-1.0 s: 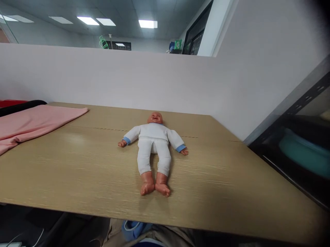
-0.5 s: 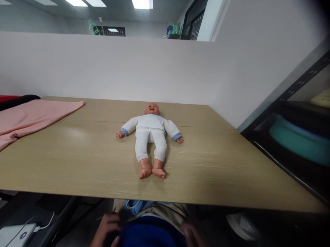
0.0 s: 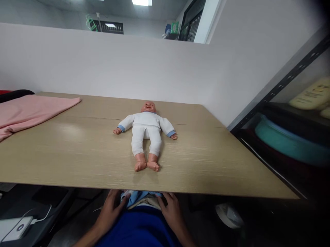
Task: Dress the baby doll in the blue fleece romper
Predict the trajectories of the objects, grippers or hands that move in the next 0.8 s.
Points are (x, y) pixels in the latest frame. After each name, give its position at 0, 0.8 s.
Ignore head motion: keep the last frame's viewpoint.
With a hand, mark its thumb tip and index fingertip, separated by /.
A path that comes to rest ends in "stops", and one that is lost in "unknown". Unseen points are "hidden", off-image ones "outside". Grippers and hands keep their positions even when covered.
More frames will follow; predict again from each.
blue fleece romper: (141, 198) (160, 237)
left hand: (129, 194)/(128, 192) (130, 205)/(131, 200)
right hand: (160, 193)/(155, 192) (173, 206)/(170, 204)

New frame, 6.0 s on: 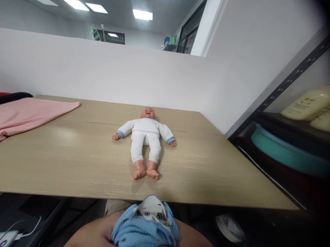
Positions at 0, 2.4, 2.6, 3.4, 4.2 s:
blue fleece romper: (145, 225) (147, 160) (147, 166) (152, 166) (152, 164)
left hand: outside/(149, 231) (135, 157)/(134, 156) (131, 147)/(128, 152) (154, 156)/(155, 152) (150, 161)/(149, 157)

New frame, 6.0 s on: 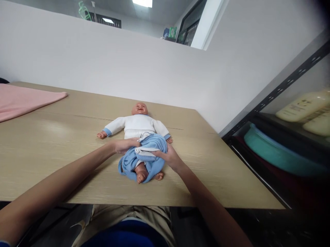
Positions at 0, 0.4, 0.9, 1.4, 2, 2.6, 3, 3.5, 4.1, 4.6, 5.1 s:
blue fleece romper: (144, 156) (148, 162) (156, 170) (151, 166) (151, 156) (148, 154) (143, 147) (141, 142) (142, 138) stops
baby doll in white outfit: (139, 127) (139, 127) (139, 127) (139, 127) (139, 127) (139, 127) (139, 127) (141, 121) (142, 122) (142, 121) (142, 118)
left hand: (146, 145)/(147, 152) (152, 159)/(155, 154) (149, 170)/(152, 160) (149, 165)/(155, 154) (155, 161)/(152, 156) (134, 154)/(133, 152) (128, 138)/(127, 136) (130, 129)/(129, 130) (131, 127)/(130, 130) (131, 127)/(133, 126) unknown
right hand: (150, 151)/(151, 142) (152, 165)/(153, 155) (167, 176)/(170, 165) unknown

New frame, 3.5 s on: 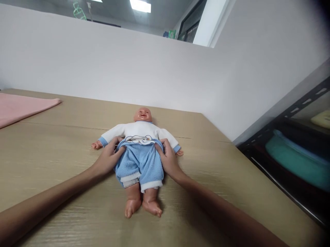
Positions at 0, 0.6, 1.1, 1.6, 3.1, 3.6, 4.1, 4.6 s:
blue fleece romper: (141, 159) (142, 154) (141, 155) (141, 150) (141, 151) (139, 146) (136, 146) (135, 146)
baby doll in white outfit: (141, 132) (142, 133) (142, 132) (142, 128) (142, 128) (137, 123) (136, 123) hidden
left hand: (128, 144)/(126, 144) (128, 141)/(128, 143) (128, 141)/(131, 138) unknown
right hand: (155, 142)/(157, 145) (159, 142)/(155, 142) (156, 143)/(154, 145) (154, 134)/(152, 135) (157, 143)/(158, 142) (150, 127)/(154, 129) (138, 120)/(136, 120) unknown

